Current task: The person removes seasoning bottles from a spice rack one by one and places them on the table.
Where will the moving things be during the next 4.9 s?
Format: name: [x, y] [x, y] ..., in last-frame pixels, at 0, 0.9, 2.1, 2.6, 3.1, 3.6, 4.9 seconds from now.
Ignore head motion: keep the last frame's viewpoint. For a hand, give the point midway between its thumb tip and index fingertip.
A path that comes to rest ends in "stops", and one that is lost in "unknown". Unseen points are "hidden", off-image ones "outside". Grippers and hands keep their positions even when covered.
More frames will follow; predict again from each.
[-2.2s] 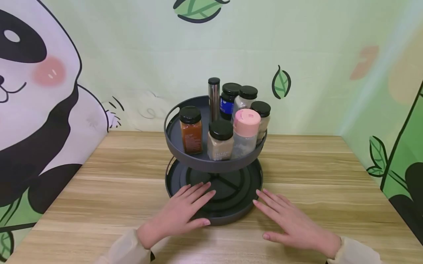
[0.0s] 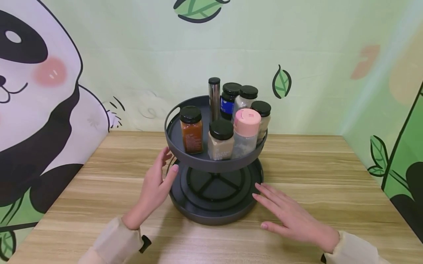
left hand: [174, 153] [172, 139] [169, 124] [169, 119] stops
right hand: [251, 203] [250, 203] [250, 202] [250, 202] [250, 202] [249, 203] [266, 157]

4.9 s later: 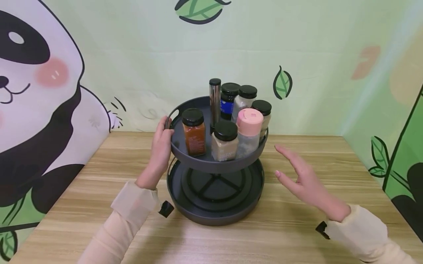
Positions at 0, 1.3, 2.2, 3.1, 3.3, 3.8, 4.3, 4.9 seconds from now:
right hand: [267, 158] [267, 130] [261, 120] [257, 115] [255, 114] [252, 117] stops

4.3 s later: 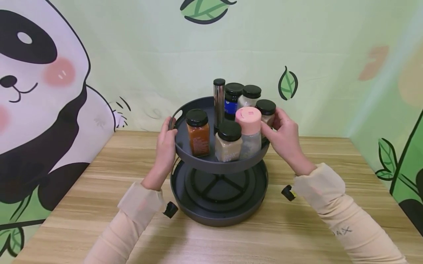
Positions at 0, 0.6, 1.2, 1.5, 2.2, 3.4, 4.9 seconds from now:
black-lidded jar of gray-beige powder: [266, 119] [266, 117] [267, 114] [269, 110] [276, 107] [298, 117] [296, 146]
right hand: [255, 117] [256, 116] [258, 112] [261, 108] [269, 101] [292, 110] [289, 141]

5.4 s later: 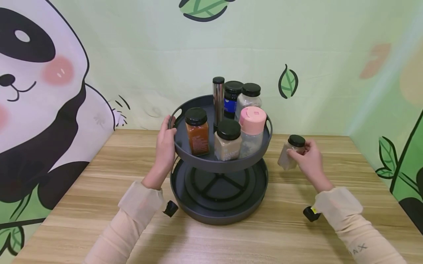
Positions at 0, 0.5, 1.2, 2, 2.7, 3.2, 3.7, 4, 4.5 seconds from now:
black-lidded jar of gray-beige powder: [291, 153] [288, 157] [286, 162] [283, 164] [280, 165] stops
right hand: [285, 146] [282, 150] [280, 154] [278, 156] [275, 156] [274, 157] [273, 155] [275, 151] [278, 145]

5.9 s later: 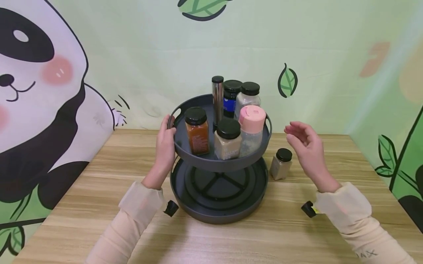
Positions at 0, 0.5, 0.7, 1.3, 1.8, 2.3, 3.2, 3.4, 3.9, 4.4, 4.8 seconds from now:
clear bottle with pink cap: [251, 131] [251, 131] [251, 131] [251, 131] [251, 131] [251, 130] [251, 131] [251, 130] [255, 125] [261, 119] [267, 116]
right hand: [279, 129] [269, 128] [263, 128] [254, 128] [249, 127] [245, 127] [245, 127] [246, 127] [250, 121] [256, 114] [263, 111]

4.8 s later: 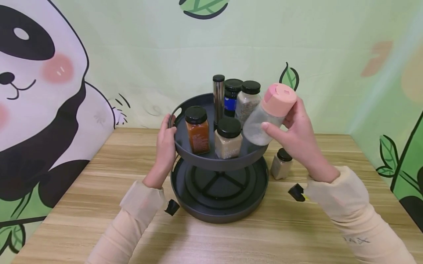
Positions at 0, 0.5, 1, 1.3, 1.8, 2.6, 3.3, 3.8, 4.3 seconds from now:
clear bottle with pink cap: [268, 115] [279, 116] [292, 118] [298, 118] [306, 122] [313, 130] [316, 137] [317, 141] [318, 145]
right hand: [264, 110] [275, 111] [286, 112] [292, 113] [298, 117] [304, 124] [308, 129] [310, 132] [310, 137]

